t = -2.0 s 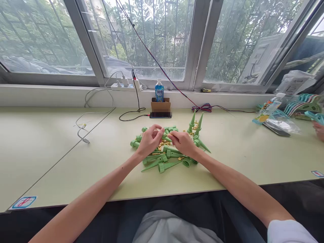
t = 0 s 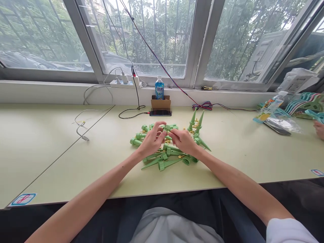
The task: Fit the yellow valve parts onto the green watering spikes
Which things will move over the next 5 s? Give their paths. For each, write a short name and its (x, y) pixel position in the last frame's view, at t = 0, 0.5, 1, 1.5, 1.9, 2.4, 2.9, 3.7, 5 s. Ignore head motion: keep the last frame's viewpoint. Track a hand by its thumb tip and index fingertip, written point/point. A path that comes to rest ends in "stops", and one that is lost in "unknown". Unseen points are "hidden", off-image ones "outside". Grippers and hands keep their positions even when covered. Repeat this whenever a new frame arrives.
left hand: (167, 132)/(168, 125) (168, 132)/(168, 126) (168, 134)/(168, 128) (168, 133)/(167, 127) (168, 132)/(165, 128) (170, 134)/(166, 129) (171, 135)/(167, 128) (170, 134)/(168, 129) (168, 130)/(168, 135)

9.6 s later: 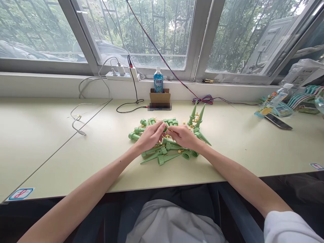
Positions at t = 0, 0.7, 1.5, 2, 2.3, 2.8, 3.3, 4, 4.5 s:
left hand: (166, 124)/(167, 132) (166, 126)/(169, 130) (165, 127)/(169, 124) (166, 127)/(169, 124) (166, 128)/(168, 123) (165, 129)/(168, 122) stops

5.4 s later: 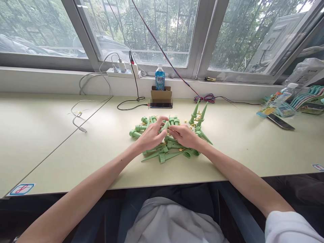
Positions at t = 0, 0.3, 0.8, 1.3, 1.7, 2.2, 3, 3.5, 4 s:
left hand: (166, 129)/(171, 120) (166, 129)/(171, 121) (168, 128)/(170, 121) (169, 131)/(171, 120) (170, 131)/(171, 120) (170, 131)/(171, 122) (171, 130)/(170, 127) (170, 130)/(173, 125) (170, 128)/(174, 125)

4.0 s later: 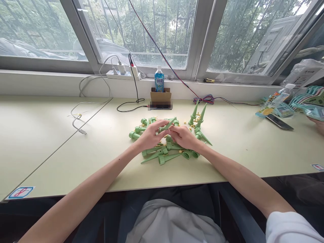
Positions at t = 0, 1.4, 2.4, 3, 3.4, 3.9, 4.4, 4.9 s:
left hand: (170, 130)/(173, 126) (171, 129)/(170, 134) (171, 128)/(166, 131) (164, 117)/(166, 134) (167, 122)/(164, 136) (173, 133)/(170, 132) (169, 125)/(166, 127) (168, 121)/(165, 138)
right hand: (169, 131)/(172, 138) (171, 127)/(171, 131) (173, 124)/(172, 129) (174, 125)/(172, 130) (174, 125)/(176, 131) (174, 124)/(180, 131) (174, 121)/(177, 129) (173, 124)/(174, 131)

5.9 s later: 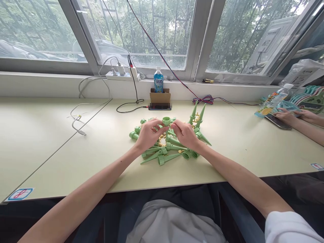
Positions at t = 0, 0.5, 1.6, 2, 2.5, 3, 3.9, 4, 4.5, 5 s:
left hand: (170, 127)/(166, 129) (168, 123)/(168, 133) (169, 127)/(167, 130) (170, 130)/(169, 126) (170, 131)/(173, 123) (169, 131)/(174, 123) (168, 126)/(166, 123) (168, 125)/(165, 128) (166, 121)/(167, 137) (170, 124)/(165, 138)

